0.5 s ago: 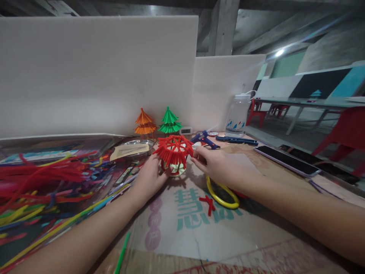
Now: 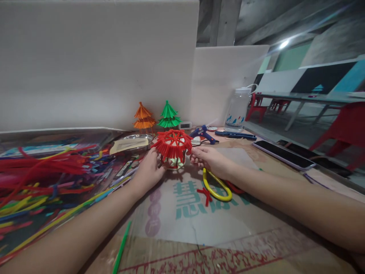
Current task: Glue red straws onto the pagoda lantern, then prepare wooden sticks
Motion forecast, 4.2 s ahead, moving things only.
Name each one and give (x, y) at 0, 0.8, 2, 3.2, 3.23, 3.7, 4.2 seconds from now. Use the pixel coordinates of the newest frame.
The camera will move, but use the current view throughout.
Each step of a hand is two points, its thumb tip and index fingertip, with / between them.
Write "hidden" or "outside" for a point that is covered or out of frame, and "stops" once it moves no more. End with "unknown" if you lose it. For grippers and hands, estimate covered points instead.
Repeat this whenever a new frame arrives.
right hand: (191, 148)/(192, 156) (188, 154)/(192, 159) (194, 155)/(190, 155) (191, 172)/(197, 179) (191, 173)/(198, 179) (197, 159)/(209, 166) (199, 154)/(209, 162)

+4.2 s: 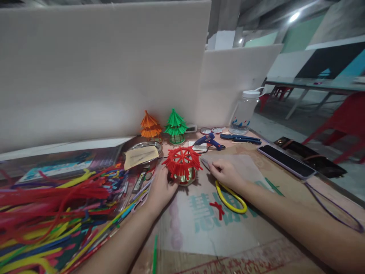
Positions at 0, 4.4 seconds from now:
red straw pagoda lantern: (182, 164) (177, 178)
left hand: (177, 176)/(177, 169) (176, 195)/(175, 187)
right hand: (209, 166)/(218, 174) (216, 161)/(215, 145)

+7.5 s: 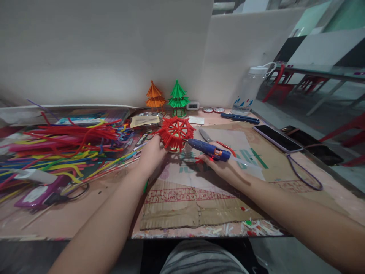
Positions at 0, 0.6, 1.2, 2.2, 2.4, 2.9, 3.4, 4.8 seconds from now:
blue hot glue gun: (209, 149) (208, 150) (209, 150) (208, 150) (207, 151) (218, 112) (206, 113) (208, 105)
left hand: (168, 147)/(166, 140) (167, 148)/(166, 140) (169, 147)/(166, 141) (168, 147)/(167, 142) (170, 146)/(167, 142) (177, 141)/(175, 140) (179, 140)/(178, 135) (180, 139)/(178, 138)
right hand: (198, 155)/(202, 154) (198, 156)/(200, 154) (198, 155)/(202, 153) (198, 156)/(201, 154) (198, 157)/(202, 156) (211, 119)/(213, 120) (204, 118)/(207, 117) (206, 156)/(201, 157)

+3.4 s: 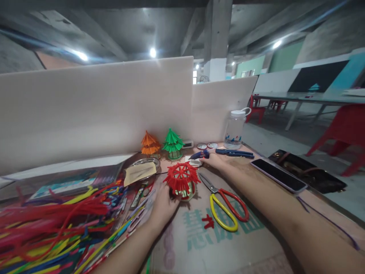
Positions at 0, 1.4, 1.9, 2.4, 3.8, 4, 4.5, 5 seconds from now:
short red straw piece: (208, 226) (210, 221) (198, 188) (194, 191) (192, 186) (191, 189) stops
left hand: (180, 193)/(178, 186) (181, 194)/(178, 191) (181, 197)/(179, 192) (182, 197)/(180, 189) (179, 194)/(178, 191) (179, 196)/(179, 190) (181, 197)/(181, 191) (180, 197)/(179, 195)
right hand: (201, 158)/(203, 156) (215, 218)/(209, 220) (200, 190)/(202, 196) (198, 192)/(198, 195) (193, 186)/(197, 199) (192, 186)/(195, 196) (191, 191)/(194, 195) (193, 185)/(196, 197)

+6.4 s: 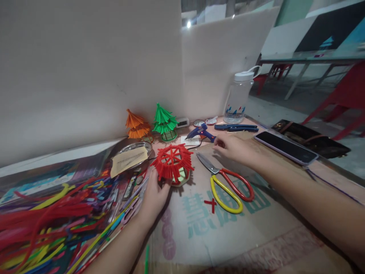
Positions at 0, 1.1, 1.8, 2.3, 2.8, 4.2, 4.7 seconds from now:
blue hot glue gun: (201, 132) (206, 126) (212, 171) (209, 172) (210, 172) hidden (211, 173)
right hand: (213, 149)/(214, 148) (205, 134)/(206, 133) (206, 184)/(211, 178) (205, 184)/(212, 178) (203, 183)/(205, 174) unknown

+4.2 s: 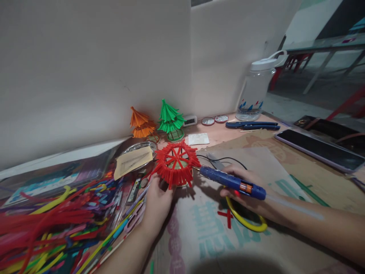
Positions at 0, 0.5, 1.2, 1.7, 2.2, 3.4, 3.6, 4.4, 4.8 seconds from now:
red straw pagoda lantern: (176, 164) (174, 163) (181, 166) (182, 165) (181, 165) (184, 167) stops
blue hot glue gun: hidden (230, 182) (215, 130) (211, 130) stops
short red straw piece: (229, 219) (229, 219) (229, 219) (229, 219) (223, 219) (202, 176) (201, 176) (199, 176) (199, 178)
left hand: (177, 178)/(172, 172) (177, 176)/(170, 173) (179, 179)/(176, 170) (180, 179)/(176, 170) (180, 178)/(175, 169) (180, 182)/(178, 174) (180, 183)/(178, 174) (181, 180)/(178, 168) (181, 180)/(179, 169)

